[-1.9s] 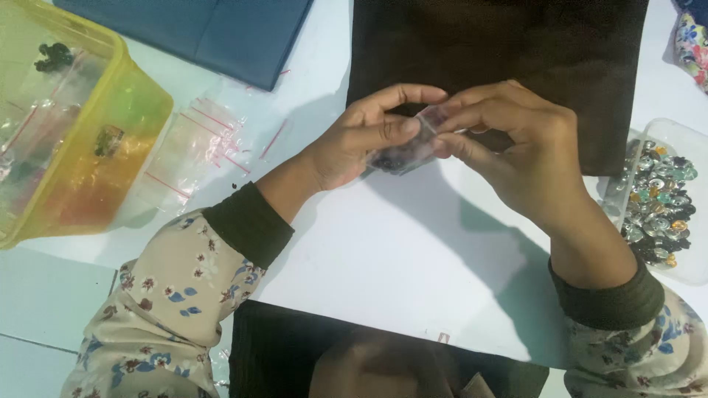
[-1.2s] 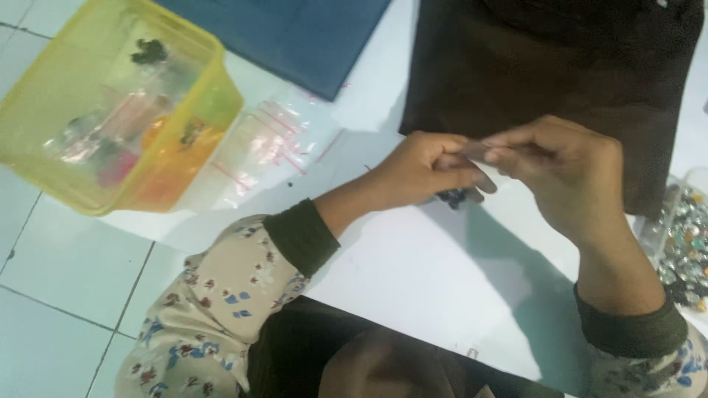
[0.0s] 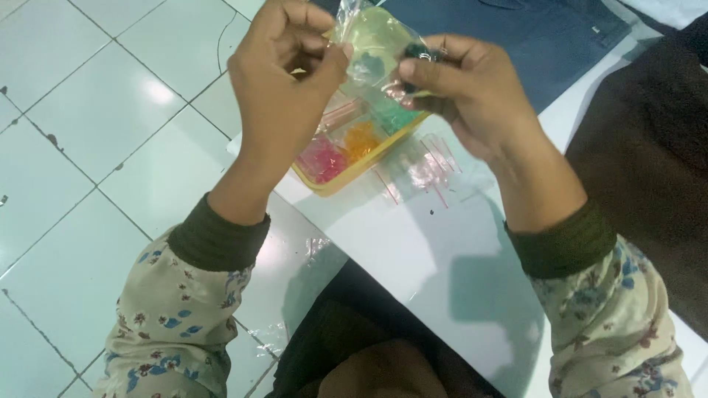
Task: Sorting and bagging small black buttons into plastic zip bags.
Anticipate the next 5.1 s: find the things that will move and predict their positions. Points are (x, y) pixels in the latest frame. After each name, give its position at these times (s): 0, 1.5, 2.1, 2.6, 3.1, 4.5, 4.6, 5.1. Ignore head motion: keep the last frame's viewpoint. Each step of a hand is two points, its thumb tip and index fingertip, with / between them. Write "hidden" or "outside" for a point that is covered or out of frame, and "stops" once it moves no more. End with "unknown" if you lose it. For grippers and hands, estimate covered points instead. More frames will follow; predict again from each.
clear zip bag filled with black buttons: (382, 57) (367, 67) (367, 67) hidden hidden hidden hidden hidden
left hand: (342, 44)/(327, 33) (416, 133)/(429, 109) outside outside outside outside stops
right hand: (402, 71)/(402, 60) (475, 108)/(467, 113) outside outside outside outside outside outside

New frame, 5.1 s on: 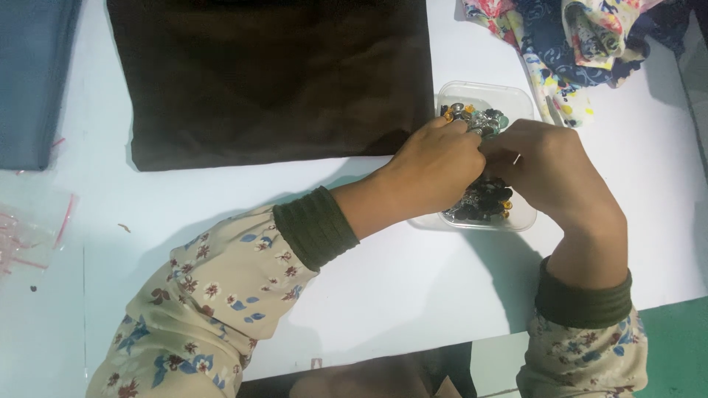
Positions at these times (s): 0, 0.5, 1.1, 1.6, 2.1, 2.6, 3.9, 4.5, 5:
small black button: hidden hidden hidden hidden hidden (280, 180) (264, 173) stops
small black button: hidden hidden hidden hidden hidden (313, 184) (279, 175) stops
left hand: (455, 168)/(455, 181) (460, 169)/(461, 175) (450, 170)/(453, 181) (451, 166)/(456, 176) (454, 165)/(448, 174) (271, 191)/(270, 176) (384, 207)/(397, 202) (512, 170)/(509, 155) (481, 147)/(493, 162)
right hand: (497, 166)/(480, 161) (495, 173)/(484, 165) (486, 172)/(505, 173) (493, 172)/(493, 170) (508, 161)/(500, 155) (315, 186)/(314, 187) (456, 124)/(439, 118) (526, 164)/(533, 161) (527, 156)/(513, 151)

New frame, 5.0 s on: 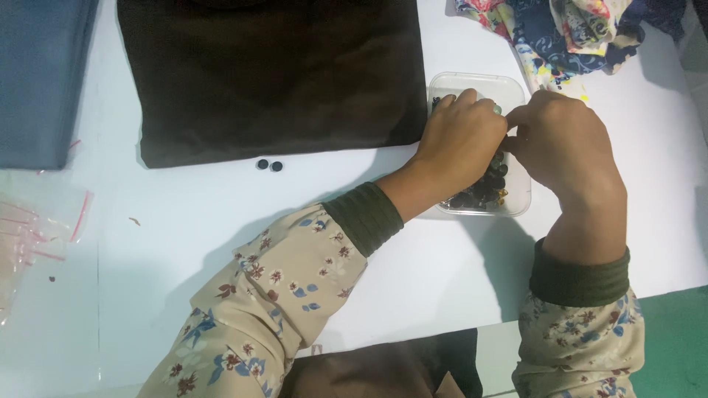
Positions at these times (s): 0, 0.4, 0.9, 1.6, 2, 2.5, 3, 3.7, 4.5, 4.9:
small black button: hidden hidden (322, 175) (258, 186) (261, 182) stops
small black button: hidden (509, 82) (348, 171) (276, 183) (276, 182) stops
left hand: (471, 133)/(484, 147) (487, 117)/(492, 113) (309, 179)/(315, 171) (242, 198)/(228, 185) (241, 194)/(226, 191) (248, 202)/(247, 210) (408, 159)/(422, 140) (439, 122)/(447, 107) (447, 117)/(450, 114) (362, 140)/(375, 129)
right hand: (517, 140)/(503, 136) (516, 89)/(508, 76) (344, 176)/(335, 164) (268, 190)/(259, 177) (266, 187)/(262, 177) (273, 196)/(270, 190) (468, 83)/(446, 79) (460, 136)/(452, 129) (468, 133)/(471, 123) (424, 142)/(426, 144)

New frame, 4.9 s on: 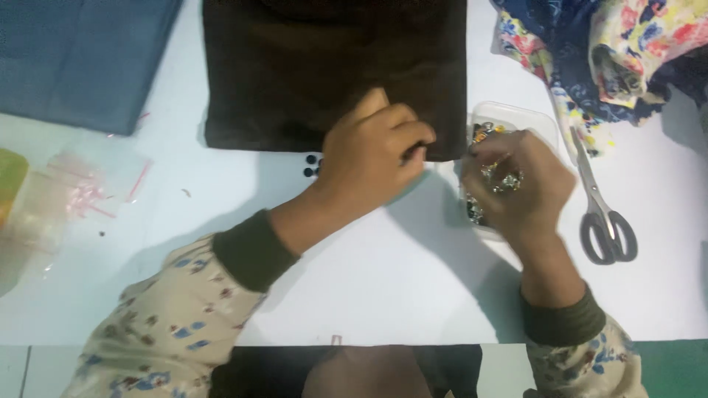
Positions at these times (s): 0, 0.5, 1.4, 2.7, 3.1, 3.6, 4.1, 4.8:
small black button: (421, 145) (304, 191) (305, 184) stops
small black button: hidden (327, 193) (315, 184) stops
small black button: hidden hidden hidden hidden hidden (496, 147) (369, 158) (300, 201)
left hand: (416, 146)/(431, 137) (289, 195)/(285, 190) (296, 196)/(285, 199) (475, 142)/(479, 135) (470, 151)/(474, 144) (485, 149)/(484, 140) (370, 156)/(359, 157) (292, 205)/(287, 205)
right hand: (471, 155)/(475, 156) (327, 197)/(324, 188) (321, 190)/(315, 185) (503, 134)/(484, 131) (496, 142)/(497, 141) (517, 128)/(516, 125) (432, 144)/(434, 144) (312, 197)/(305, 197)

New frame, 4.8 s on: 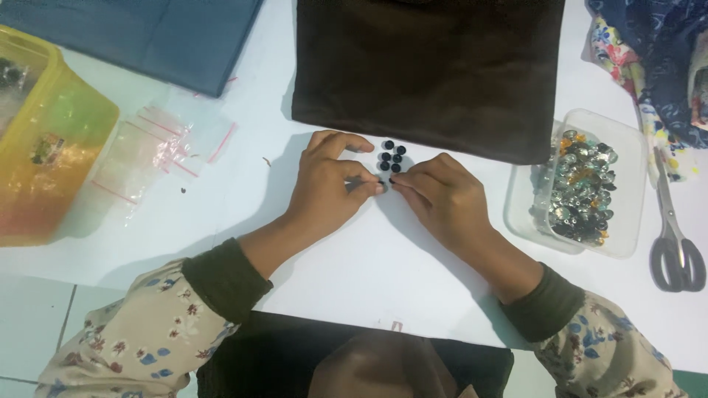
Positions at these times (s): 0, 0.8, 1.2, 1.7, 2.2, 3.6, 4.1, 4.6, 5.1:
small clear zip bag with red seal: hidden hidden hidden (111, 202) (109, 205) (258, 121) (357, 130) (348, 142) (341, 143)
left hand: (377, 186)/(372, 186) (372, 179)/(362, 180) (253, 182)/(252, 173) (99, 228)/(34, 183) (122, 215)/(89, 188) (262, 122)/(249, 122) (353, 117)/(339, 136) (361, 166)/(364, 102) (356, 162)/(356, 96)
right hand: (403, 181)/(397, 179) (392, 185)/(396, 174) (266, 236)/(266, 223) (107, 217)/(98, 199) (113, 202)/(113, 194) (285, 134)/(282, 94) (374, 125)/(374, 131) (362, 133)/(364, 138) (359, 142)/(357, 144)

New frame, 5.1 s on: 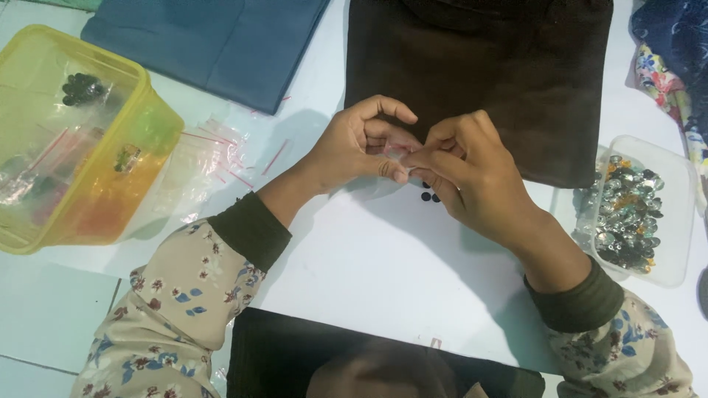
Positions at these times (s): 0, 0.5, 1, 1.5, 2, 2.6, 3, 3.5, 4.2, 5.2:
small clear zip bag with red seal: (396, 163) (396, 162) (399, 157) (406, 158) (407, 153) (400, 150) (410, 159) (405, 152) (404, 155) (396, 145)
small black button: (426, 196) (426, 196) (426, 197) (430, 174) hidden hidden hidden hidden hidden hidden
small black button: (436, 198) (436, 198) (436, 198) (436, 198) (436, 198) (436, 199) (428, 174) hidden hidden hidden
left hand: (408, 181)/(411, 118) (411, 175)/(409, 120) (414, 177)/(407, 123) (418, 179)/(414, 127) (421, 173)/(411, 123) (417, 169)/(407, 115) (425, 185)/(419, 133) (417, 175)/(410, 123) (415, 176)/(408, 123) (410, 160)/(400, 114)
right hand: (415, 162)/(413, 164) (424, 161)/(416, 163) (425, 203)/(418, 195) (436, 177)/(433, 168) (439, 157)/(443, 155) (442, 206)/(436, 200) (425, 185)/(430, 169) (435, 159)/(437, 156) (431, 188)/(431, 181) (447, 174)/(441, 178)

